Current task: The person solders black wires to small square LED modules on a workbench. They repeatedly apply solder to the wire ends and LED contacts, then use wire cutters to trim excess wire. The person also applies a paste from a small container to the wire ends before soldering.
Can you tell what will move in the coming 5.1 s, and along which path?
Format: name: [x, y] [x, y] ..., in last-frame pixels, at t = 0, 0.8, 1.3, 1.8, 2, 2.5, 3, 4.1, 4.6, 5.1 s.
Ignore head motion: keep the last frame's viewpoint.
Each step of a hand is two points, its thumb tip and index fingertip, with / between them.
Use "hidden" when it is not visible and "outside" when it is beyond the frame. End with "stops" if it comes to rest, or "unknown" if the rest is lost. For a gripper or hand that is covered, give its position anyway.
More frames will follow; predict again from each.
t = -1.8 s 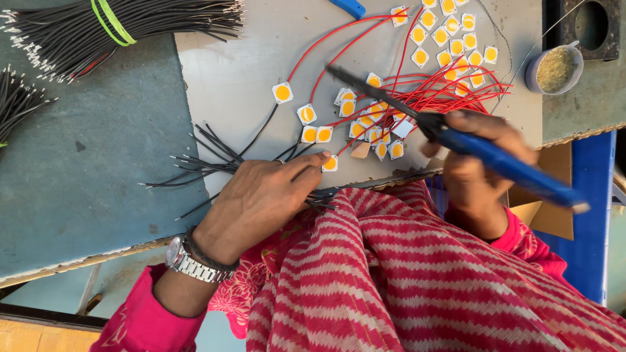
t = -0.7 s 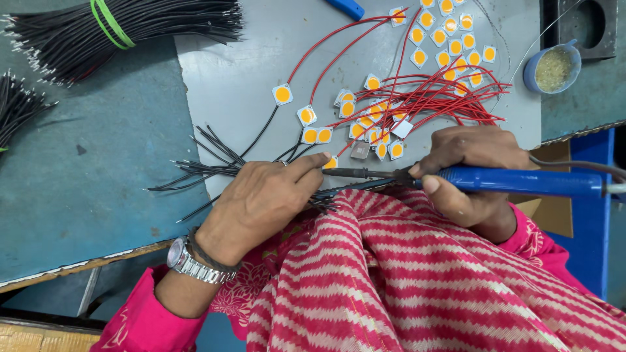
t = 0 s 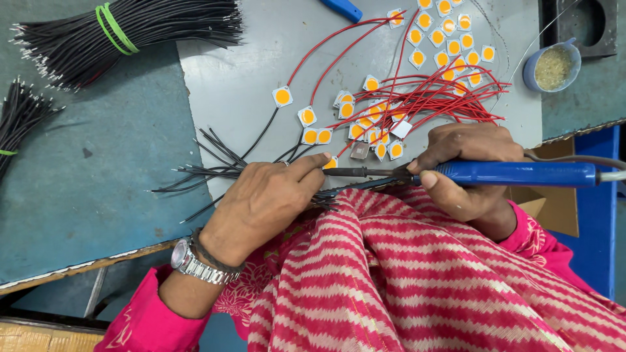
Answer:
blue soldering iron: [455, 173] [416, 122] [357, 123] [366, 139] [364, 149] [357, 148] [453, 156] [468, 189] [473, 176] [419, 117]
loose bunch of black wires: [223, 173] [221, 171] [210, 177] [242, 176] [240, 179] [238, 185] [244, 186] [248, 184] [250, 183] [231, 184]
square LED module with red wire: [331, 163] [328, 163] [329, 145] [327, 151] [327, 151] [327, 151] [327, 151] [327, 151] [327, 151] [305, 140]
square LED module with red wire: hidden hidden [341, 158] [346, 167] [342, 168] [333, 166] [337, 165] [342, 162] [343, 162] [322, 138]
left hand: [302, 189]/[308, 180] [305, 187]/[309, 173] [299, 159]/[301, 145] [326, 197]/[328, 183] [326, 197]/[324, 190] [320, 193]/[314, 198] [323, 188]/[313, 198] [323, 188]/[318, 195] [322, 188]/[320, 190] [308, 166]/[305, 156]
right hand: [423, 169]/[424, 165] [398, 151]/[407, 134] [343, 158]/[350, 138] [348, 169]/[359, 155] [355, 171]/[356, 163] [338, 174]/[349, 161] [456, 181]/[458, 132] [439, 183]/[440, 176] [456, 170]/[454, 161] [399, 150]/[411, 126]

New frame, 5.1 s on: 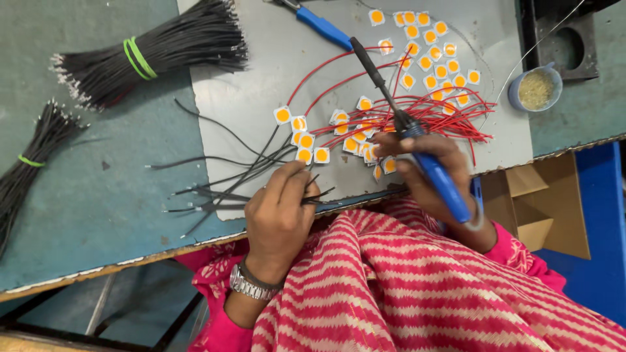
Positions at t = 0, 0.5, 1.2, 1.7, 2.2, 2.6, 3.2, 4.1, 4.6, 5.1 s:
blue soldering iron: [413, 135] [372, 151] [359, 153] [395, 155] [465, 182] [456, 187] [463, 185] [397, 170] [376, 163] [377, 168]
square LED module with red wire: [304, 155] [311, 137] [314, 139] [314, 139] [314, 139] [314, 139] [314, 139] [300, 133] stops
square LED module with red wire: [322, 155] [308, 155] [307, 160] [307, 160] [307, 160] [307, 160] [307, 160] [303, 152] stops
square LED module with red wire: hidden [333, 164] [333, 173] [334, 175] [335, 174] [336, 173] [335, 175] [324, 154] stops
square LED module with red wire: hidden hidden hidden hidden hidden hidden hidden [362, 181] [343, 181] [343, 187]
left hand: [309, 182]/[305, 172] [300, 179]/[298, 158] [321, 199]/[319, 194] [313, 199]/[316, 189] [313, 197]/[315, 193] [321, 200]/[317, 196] [318, 203]/[322, 191] [307, 180]/[305, 162] [323, 201]/[320, 187] [324, 213]/[321, 202]
right hand: [395, 166]/[405, 144] [352, 177]/[365, 165] [341, 180]/[352, 162] [387, 176]/[397, 145] [451, 174]/[452, 169] [427, 180]/[430, 175] [439, 178]/[440, 173] [382, 187]/[386, 182] [356, 185]/[368, 176] [360, 189]/[367, 180]

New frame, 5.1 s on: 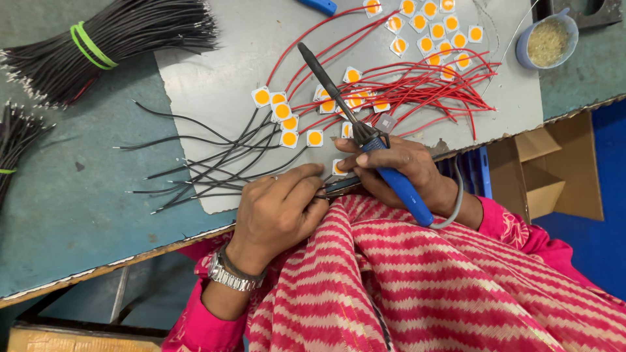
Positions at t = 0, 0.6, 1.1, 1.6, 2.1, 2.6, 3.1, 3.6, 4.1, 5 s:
blue soldering iron: [374, 145] [405, 144] [471, 172] [459, 190] [477, 181] [478, 27] [485, 0] outside [428, 92] [369, 114]
loose bunch of black wires: [230, 183] [230, 179] [230, 179] [233, 179] [234, 180] [240, 179] [245, 177] [218, 181] [204, 187] [221, 168]
square LED module with red wire: [339, 167] [339, 170] [339, 170] [340, 170] [340, 171] [344, 169] [350, 166] [316, 138] [252, 103] [328, 148]
left hand: [321, 195]/[317, 184] [321, 198]/[314, 189] [318, 197]/[317, 188] [321, 199]/[319, 190] [320, 196]/[319, 189] [327, 192]/[326, 183] [335, 187]/[331, 179] [300, 167]/[290, 167] [277, 147]/[272, 128] [313, 168]/[319, 153]
right hand: [358, 168]/[363, 159] [399, 170]/[401, 135] [453, 167]/[455, 164] [425, 182]/[435, 180] [452, 172]/[457, 167] [504, 36]/[503, 21] outside [556, 15]/outside [422, 131]/[424, 101] [357, 157]/[365, 130]

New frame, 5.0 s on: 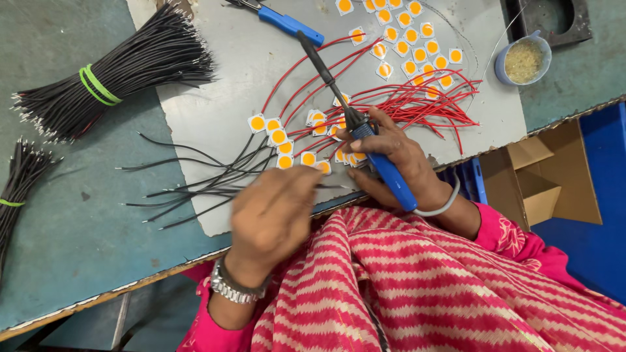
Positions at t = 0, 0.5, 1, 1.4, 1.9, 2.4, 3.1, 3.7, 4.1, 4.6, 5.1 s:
blue soldering iron: [361, 132] [358, 144] [395, 141] [505, 132] [466, 167] [460, 177] [472, 171] [372, 159] [376, 162] [380, 165] [495, 157]
loose bunch of black wires: [220, 191] [234, 196] [234, 195] [239, 195] [244, 195] [246, 195] [247, 195] [231, 205] [234, 201] [241, 201] [246, 201]
square LED module with red wire: [340, 155] [337, 168] [336, 169] [338, 169] [339, 168] [341, 168] [341, 169] [337, 168] stops
square LED module with red wire: hidden hidden hidden hidden hidden hidden hidden [338, 159] [342, 174] [345, 177] [346, 177]
left hand: [309, 187]/[314, 172] [324, 191]/[321, 182] [325, 195]/[324, 183] [329, 191]/[323, 188] [335, 192]/[327, 188] [336, 193]/[329, 188] [337, 198]/[331, 187] [310, 173]/[308, 160] [329, 194]/[328, 183] [331, 201]/[323, 201] [339, 201]/[328, 202]
right hand: [352, 173]/[358, 148] [361, 170]/[352, 158] [390, 169]/[392, 142] [522, 146]/[522, 101] [440, 160]/[447, 154] [425, 170]/[435, 165] [448, 166]/[459, 156] [363, 173]/[364, 174] [362, 176]/[370, 176] [369, 179]/[377, 172] [516, 169]/[506, 140]

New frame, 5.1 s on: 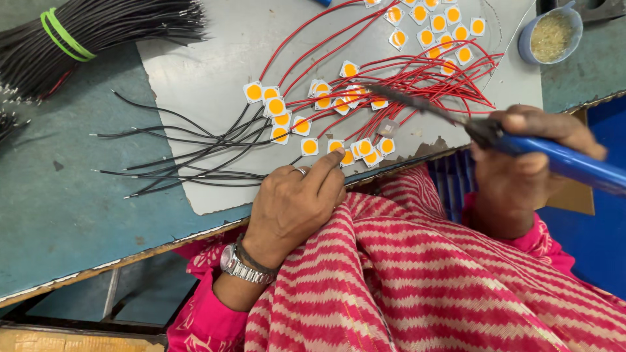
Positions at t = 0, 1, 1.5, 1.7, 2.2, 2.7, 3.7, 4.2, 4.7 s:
blue soldering iron: [507, 143] [472, 199] [484, 189] [477, 189] [464, 205] [473, 189] [473, 184] [483, 179] [413, 115]
left hand: [338, 182]/[326, 182] [339, 183]/[329, 180] [340, 183]/[331, 179] [340, 182]/[330, 179] [336, 182]/[329, 179] [337, 184]/[328, 178] [336, 183]/[329, 177] [337, 183]/[330, 177] [333, 171]/[330, 159]
right hand: [528, 157]/[520, 125] [440, 191]/[444, 184] [452, 182]/[460, 175] [443, 181]/[452, 177] [425, 199]/[428, 187] [436, 185]/[446, 178] [436, 179]/[447, 174] [457, 172]/[465, 168] [384, 159]/[396, 130]

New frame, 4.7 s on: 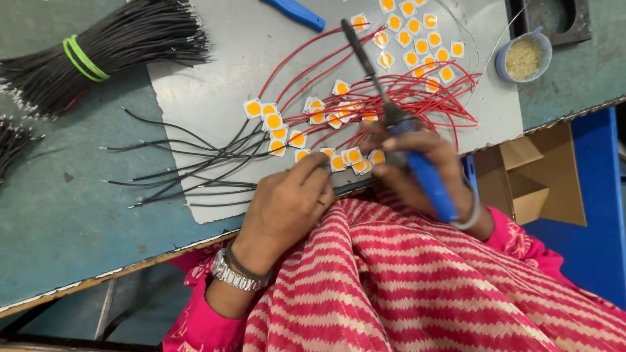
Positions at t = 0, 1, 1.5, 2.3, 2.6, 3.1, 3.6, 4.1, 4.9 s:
blue soldering iron: [403, 129] [365, 143] [364, 145] outside [589, 88] [593, 119] [571, 113] [602, 117] [470, 179]
square LED module with red wire: [337, 162] [332, 145] stops
square LED module with red wire: hidden [337, 166] [336, 169] [325, 174] [319, 175] [312, 178] [300, 183] [310, 180] [338, 169]
left hand: [328, 183]/[325, 171] [329, 194]/[326, 184] [331, 194]/[320, 194] [314, 191]/[304, 200] [305, 192]/[299, 200] [297, 192]/[294, 202] [288, 198]/[281, 209] [298, 195]/[293, 205] [333, 194]/[324, 194]
right hand: [377, 170]/[387, 143] [349, 169]/[356, 156] [345, 175]/[353, 160] outside outside/[623, 90] [601, 109]/[592, 111] [554, 106]/[553, 103] [596, 116]/[591, 110] [455, 179]/[455, 167]

